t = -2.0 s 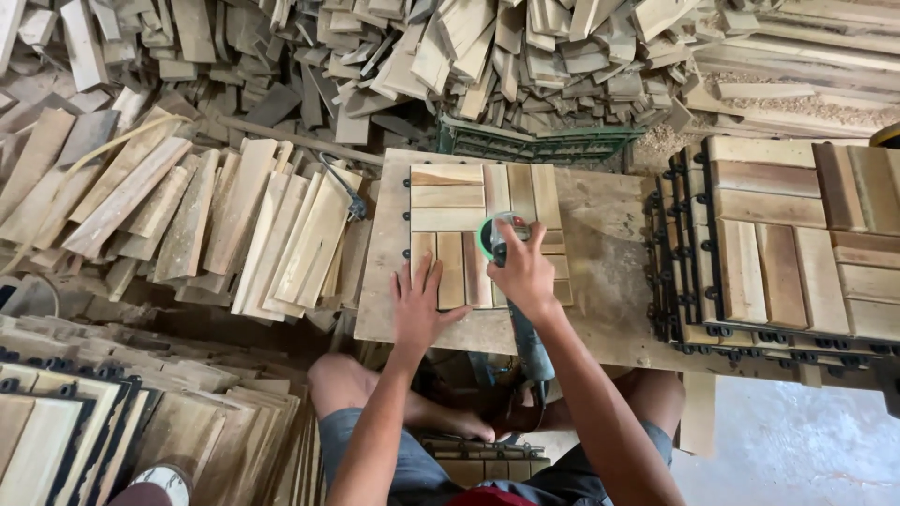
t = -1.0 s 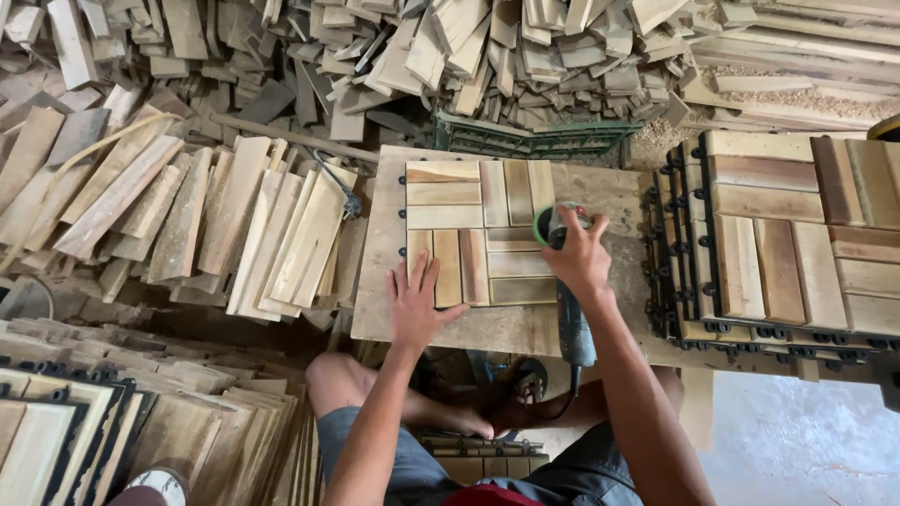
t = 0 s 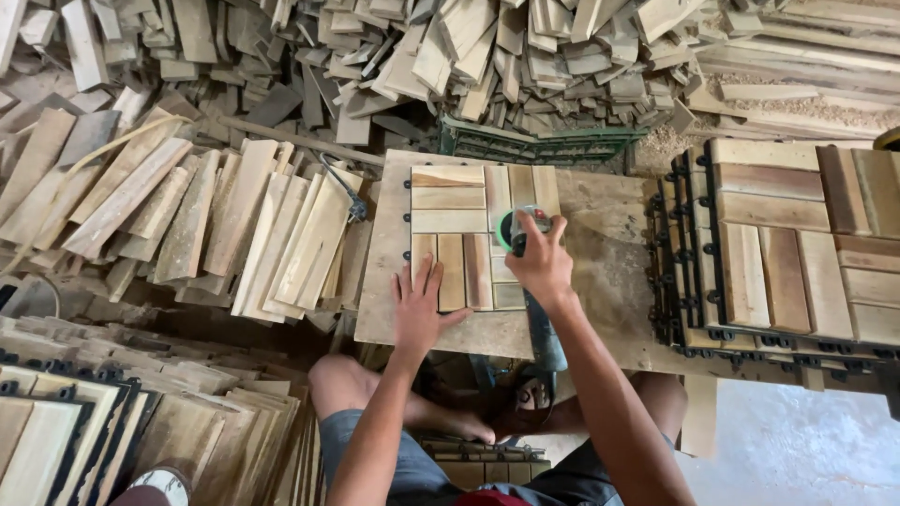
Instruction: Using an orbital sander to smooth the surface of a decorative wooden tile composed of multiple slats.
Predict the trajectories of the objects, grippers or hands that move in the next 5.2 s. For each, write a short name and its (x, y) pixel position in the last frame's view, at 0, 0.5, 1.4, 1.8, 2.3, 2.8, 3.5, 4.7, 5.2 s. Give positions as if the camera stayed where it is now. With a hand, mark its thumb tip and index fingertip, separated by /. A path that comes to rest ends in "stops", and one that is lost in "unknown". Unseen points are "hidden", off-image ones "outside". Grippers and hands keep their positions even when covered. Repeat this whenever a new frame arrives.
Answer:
handheld power sander with green disc: (526, 261) (556, 262) (530, 273) (537, 275) (583, 284) (557, 299) (570, 299) (552, 301) (573, 306)
right hand: (512, 259)/(519, 218) (539, 259)/(552, 217) (514, 275)/(523, 231) (520, 272)/(528, 232) (563, 275)/(582, 235) (539, 297)/(553, 256) (555, 296)/(569, 255) (536, 299)/(549, 259) (554, 301)/(570, 260)

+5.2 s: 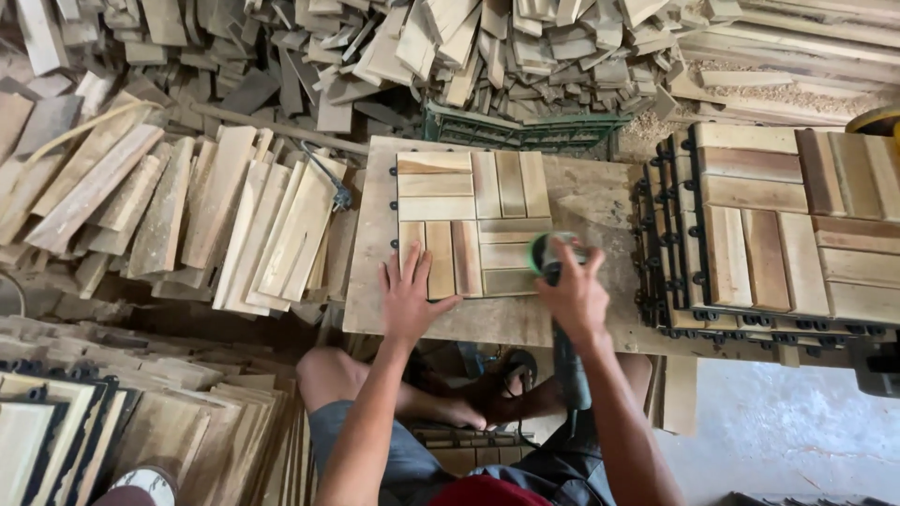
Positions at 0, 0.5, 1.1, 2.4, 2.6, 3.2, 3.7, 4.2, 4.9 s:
handheld power sander with green disc: (560, 290) (506, 296) (571, 301) (514, 311) (511, 315) (576, 314) (511, 314) (557, 314) (510, 311)
right hand: (541, 286)/(556, 244) (491, 296)/(497, 253) (557, 294)/(574, 254) (500, 315)/(506, 272) (495, 322)/(499, 276) (563, 310)/(579, 271) (496, 319)/(501, 275) (544, 315)/(555, 271) (496, 316)/(501, 269)

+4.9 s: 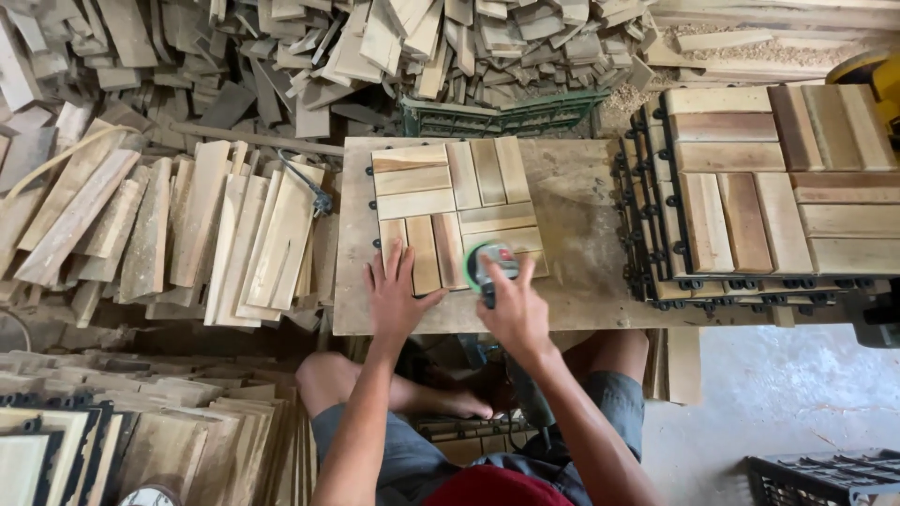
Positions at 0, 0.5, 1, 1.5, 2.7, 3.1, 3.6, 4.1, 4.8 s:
handheld power sander with green disc: (496, 301) (522, 295) (558, 287) (503, 294) (501, 281) (515, 275) (546, 267) (494, 271) (514, 262)
right hand: (483, 307)/(483, 260) (508, 294)/(514, 252) (542, 285)/(554, 242) (488, 297)/(489, 252) (486, 281)/(489, 237) (499, 275)/(502, 232) (526, 264)/(539, 220) (480, 273)/(480, 230) (496, 259)/(502, 217)

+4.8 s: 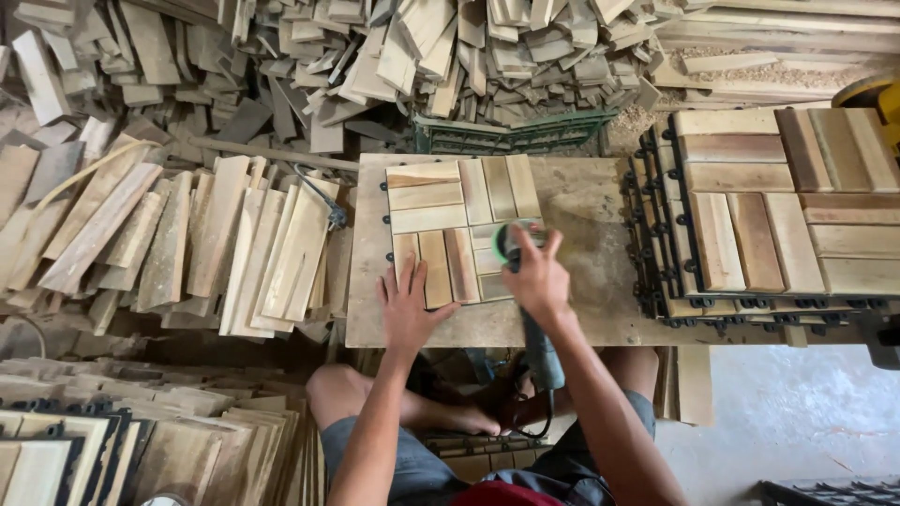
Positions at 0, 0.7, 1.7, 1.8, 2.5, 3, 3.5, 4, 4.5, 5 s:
handheld power sander with green disc: (525, 277) (534, 270) (498, 265) (500, 264) (534, 261) (548, 255) (498, 257) (520, 254) (539, 252) (555, 251)
right hand: (507, 274)/(513, 233) (517, 267)/(525, 225) (484, 264)/(483, 222) (487, 263)/(487, 221) (518, 260)/(526, 216) (532, 250)/(542, 208) (483, 255)/(485, 213) (505, 253)/(510, 211) (523, 250)/(530, 208) (540, 247)/(549, 207)

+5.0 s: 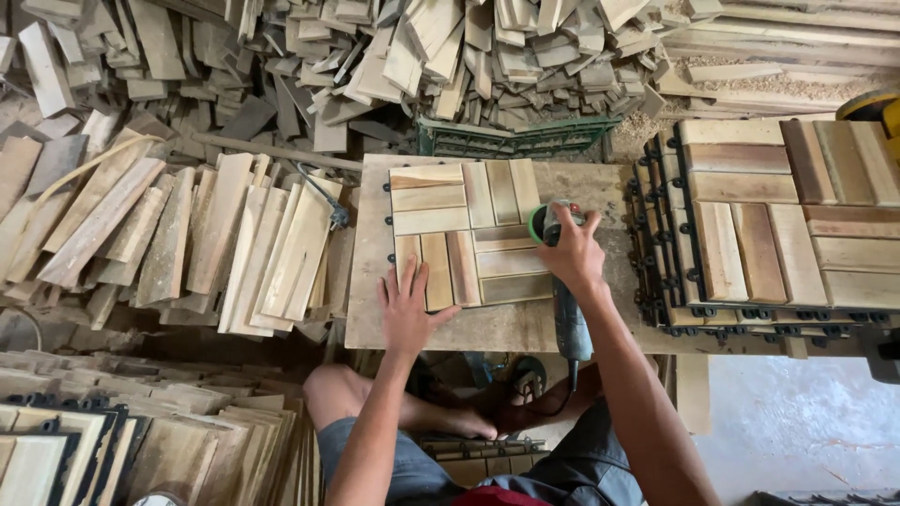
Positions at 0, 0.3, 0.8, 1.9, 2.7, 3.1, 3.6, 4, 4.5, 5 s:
handheld power sander with green disc: (560, 254) (562, 255) (557, 261) (506, 269) (554, 264) (500, 272) (564, 269) (507, 279) (565, 279) (510, 286)
right hand: (544, 250)/(554, 210) (545, 251)/(556, 209) (537, 255)/(552, 215) (494, 269)/(493, 227) (537, 257)/(548, 218) (487, 272)/(486, 231) (543, 262)/(559, 222) (493, 281)/(493, 238) (547, 275)/(561, 233) (494, 288)/(497, 245)

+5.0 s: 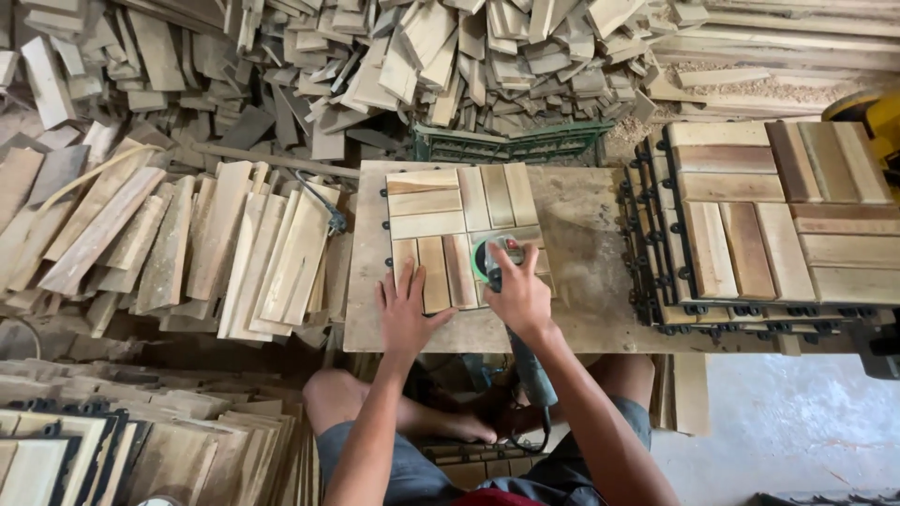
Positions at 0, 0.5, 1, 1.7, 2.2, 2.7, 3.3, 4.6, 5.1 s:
handheld power sander with green disc: (503, 290) (551, 289) (515, 299) (506, 304) (565, 301) (500, 315) (563, 315) (561, 325) (573, 321)
right hand: (488, 292)/(491, 249) (533, 287)/(547, 245) (496, 297)/(501, 255) (491, 306)/(494, 263) (549, 300)/(561, 256) (486, 320)/(485, 276) (546, 312)/(559, 270) (544, 325)/(556, 281) (555, 317)/(570, 275)

